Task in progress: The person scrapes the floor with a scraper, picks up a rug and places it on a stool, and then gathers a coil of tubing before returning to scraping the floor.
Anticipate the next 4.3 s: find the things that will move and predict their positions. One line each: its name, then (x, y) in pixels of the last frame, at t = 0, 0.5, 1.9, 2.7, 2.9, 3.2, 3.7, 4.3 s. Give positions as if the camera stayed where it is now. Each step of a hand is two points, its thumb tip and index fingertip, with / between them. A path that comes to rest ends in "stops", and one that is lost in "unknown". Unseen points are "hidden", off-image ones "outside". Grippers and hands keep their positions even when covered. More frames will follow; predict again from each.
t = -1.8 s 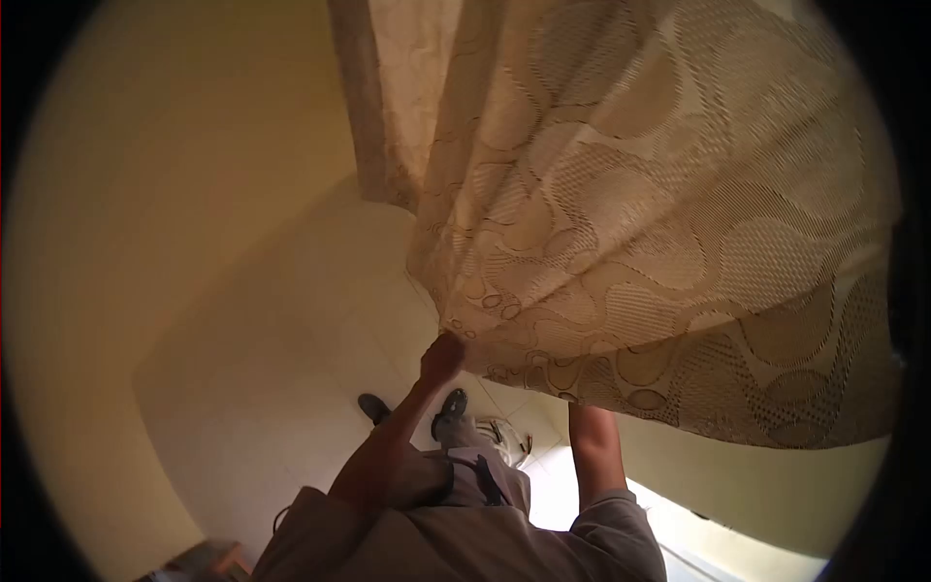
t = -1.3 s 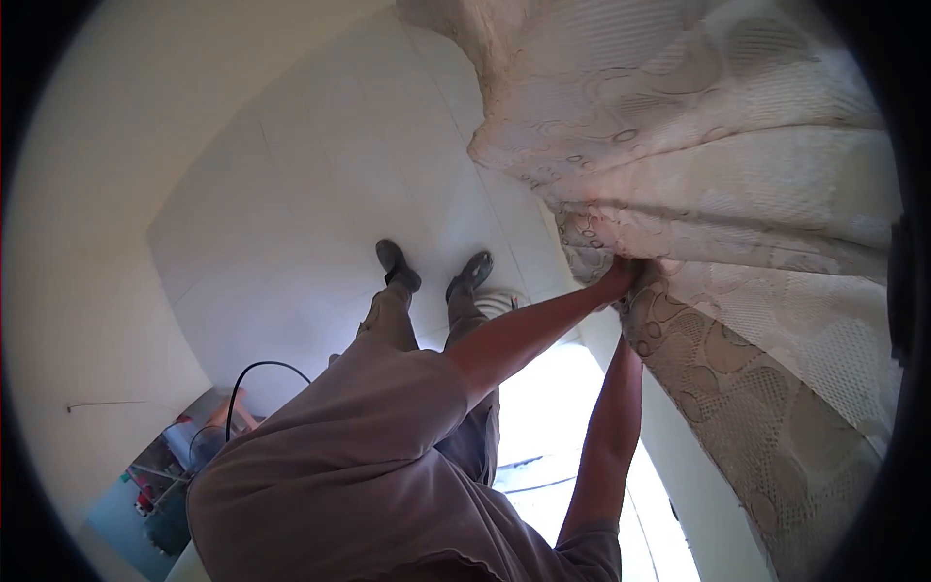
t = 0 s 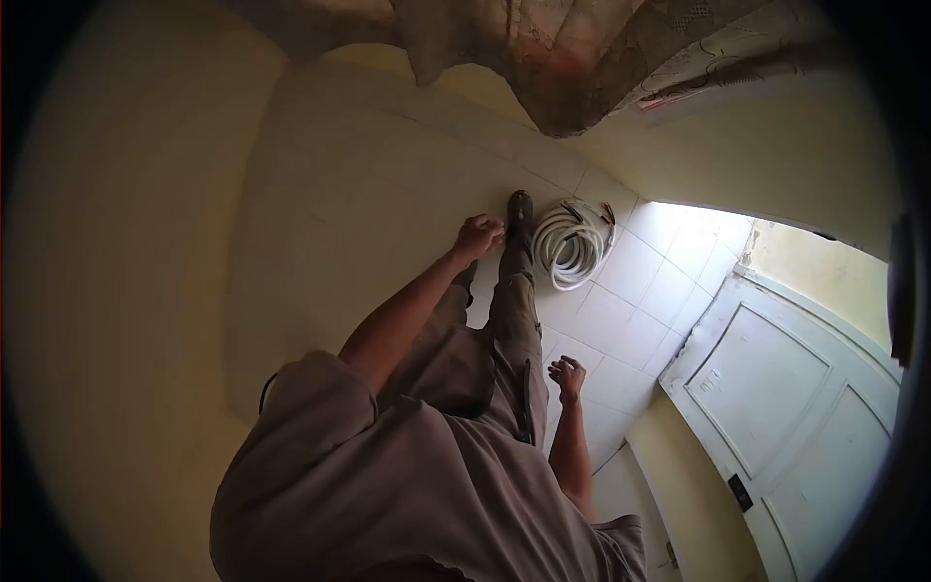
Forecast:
orange and black long-handled scraper: hidden hidden (511, 571) (506, 562) (508, 569) outside (522, 557) (464, 501)
left hand: (501, 223)/(502, 227) (406, 303)/(403, 300) (595, 474)/(595, 468) (537, 536)/(540, 530) (532, 542)/(534, 536) (523, 546)/(524, 540) (460, 537)/(462, 531) (451, 497)/(456, 488)
right hand: (561, 359)/(559, 355) (535, 417)/(535, 412) (490, 486)/(487, 485) (499, 531)/(490, 530) (500, 541)/(496, 539) (494, 555)/(491, 554) (494, 551)/(490, 550) (468, 498)/(476, 494)

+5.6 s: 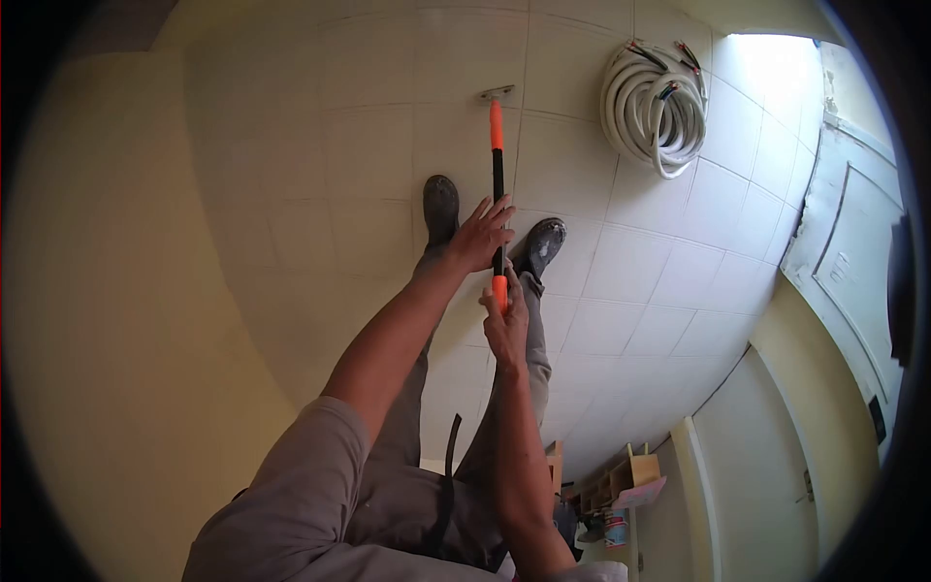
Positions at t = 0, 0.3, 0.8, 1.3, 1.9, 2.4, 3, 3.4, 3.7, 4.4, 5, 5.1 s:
orange and black long-handled scraper: (498, 196) (504, 195) (502, 188) (501, 185) (499, 182) (500, 163) (500, 161) (501, 166) (499, 163) (494, 175) (504, 164) (503, 167)
left hand: (504, 249)/(503, 237) (520, 271)/(511, 257) (518, 263)/(509, 250) (518, 257)/(507, 248) (517, 256)/(505, 245) (513, 238)/(503, 228) (512, 237)/(503, 226) (511, 235)/(506, 229) (513, 236)/(504, 226) (512, 249)/(501, 239) (519, 238)/(508, 228) (516, 239)/(511, 233)
right hand: (490, 295)/(514, 269) (518, 291)/(524, 272) (515, 281)/(521, 265) (514, 282)/(519, 264) (509, 283)/(516, 271) (509, 257)/(518, 239) (507, 256)/(515, 244) (508, 262)/(515, 250) (511, 261)/(517, 247) (508, 270)/(515, 256) (517, 263)/(524, 247) (514, 261)/(522, 246)

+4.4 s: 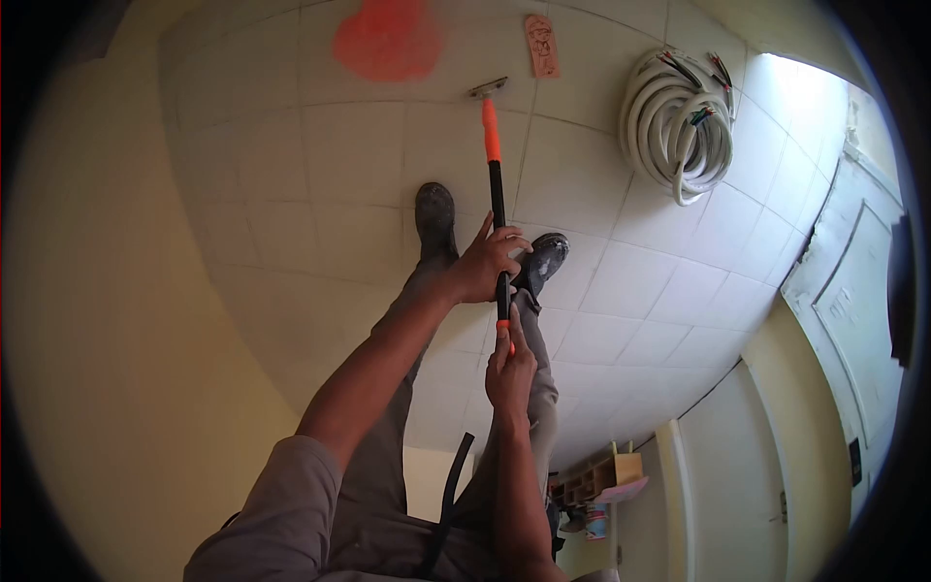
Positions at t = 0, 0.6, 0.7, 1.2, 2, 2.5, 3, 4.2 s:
orange and black long-handled scraper: (499, 208) (511, 195) (510, 199) (512, 193) (507, 216) (507, 215) (576, 214) (577, 204)
left hand: (512, 292)/(502, 281) (522, 281)/(510, 271) (518, 283)/(513, 277) (518, 276)/(513, 273) (522, 304)/(512, 294) (521, 300)/(510, 292) (567, 298)/(563, 290) (567, 291)/(563, 279)
right hand: (507, 327)/(516, 306) (518, 323)/(528, 300) (515, 321)/(525, 299) (515, 319)/(524, 299) (520, 339)/(528, 316) (518, 337)/(526, 312) (570, 334)/(571, 320) (565, 327)/(567, 311)

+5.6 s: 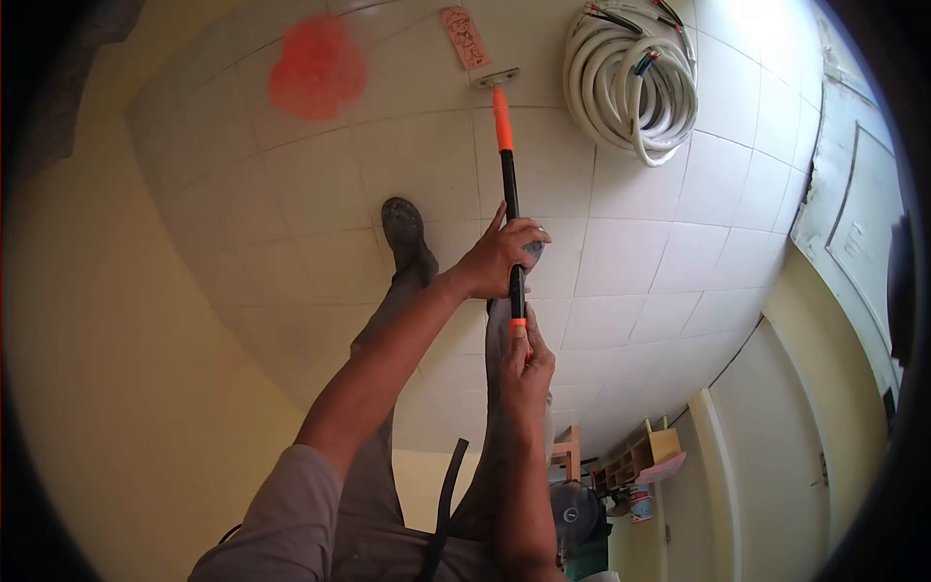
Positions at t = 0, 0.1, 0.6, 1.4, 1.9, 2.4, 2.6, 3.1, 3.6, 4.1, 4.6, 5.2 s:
orange and black long-handled scraper: (511, 196) (513, 193) (520, 194) (554, 118) (570, 137) (522, 174) (526, 168) (535, 205) (600, 502) (542, 514) (594, 523) (600, 498)
red plastic bag: (317, 70) (317, 70) (317, 70) (317, 70) (317, 70) (315, 71) (316, 75) (351, 44) hidden outside (715, 558) (699, 539)
left hand: (523, 292)/(513, 277) (528, 287)/(518, 274) (529, 278)/(524, 271) (554, 204)/(545, 187) (476, 159)/(456, 100) (300, 82)/(242, 92) (320, 86)/(295, 78) (293, 154)/(310, 134) outside (704, 565)/(710, 560) (710, 520)/(711, 517) (686, 515)/(684, 512)
right hand: (522, 325)/(528, 306) (527, 323)/(533, 303) (532, 321)/(536, 302) (574, 244)/(571, 230) (578, 247)/(573, 229) (511, 285)/(518, 298) (517, 278)/(526, 271) (511, 338)/(534, 315) (521, 552)/(557, 516) (513, 527)/(512, 514) (576, 534)/(575, 525) (594, 506)/(590, 504)

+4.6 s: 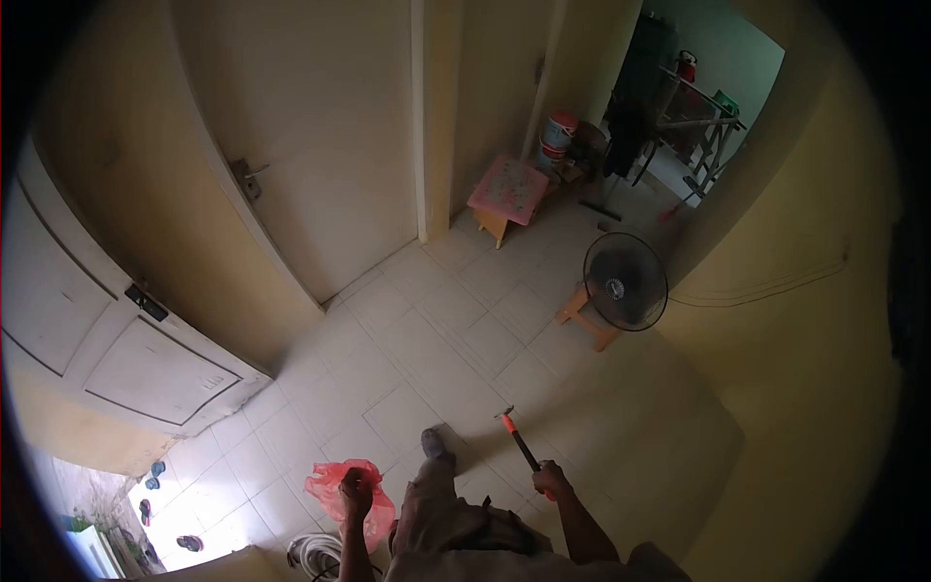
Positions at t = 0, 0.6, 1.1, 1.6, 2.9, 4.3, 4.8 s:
orange and black long-handled scraper: (525, 448) (536, 382) (546, 280) (558, 249) (527, 256) (474, 416) (393, 443)
red plastic bag: (349, 498) (418, 297) (502, 170) (544, 139) (527, 172) stops
left hand: (367, 477)/(367, 476) (448, 287)/(449, 290) (513, 165)/(516, 165) (547, 127)/(548, 125) (546, 220)/(541, 222) (465, 401)/(467, 397) (362, 440)/(364, 435)
right hand: (537, 476)/(536, 472) (536, 407)/(539, 409) (548, 293)/(552, 296) (557, 255)/(561, 260) (512, 248)/(510, 246) (323, 508)/(325, 505) (339, 539)/(340, 537)

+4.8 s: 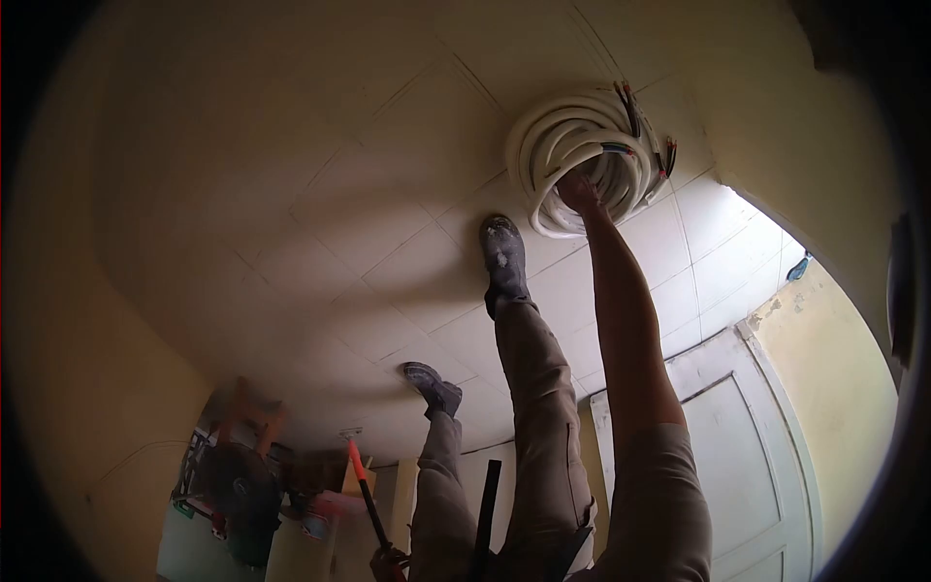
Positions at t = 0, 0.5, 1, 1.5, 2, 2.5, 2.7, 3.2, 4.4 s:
orange and black long-handled scraper: (371, 505) (394, 502) (406, 539) (473, 539) (483, 527) (462, 548) (446, 551) (382, 536) (324, 552)
coil of white tubing: (586, 163) (581, 167) (572, 262) (467, 549) (378, 554) (325, 533) (312, 537) (302, 524) (335, 518)
left hand: (396, 553)/(396, 549) (418, 548)/(411, 540) (435, 572)/(431, 564) (499, 548)/(500, 544) (497, 533)/(497, 528) (472, 560)/(475, 554) (452, 563)/(453, 558) (389, 558)/(392, 553) (301, 563)/(300, 561)
right hand: (558, 181)/(557, 179) (565, 181)/(580, 183) (588, 183)/(604, 169) (373, 548)/(383, 505) (364, 554)/(364, 534) (314, 543)/(313, 528) (309, 543)/(308, 530) (301, 527)/(301, 517) (327, 516)/(328, 512)

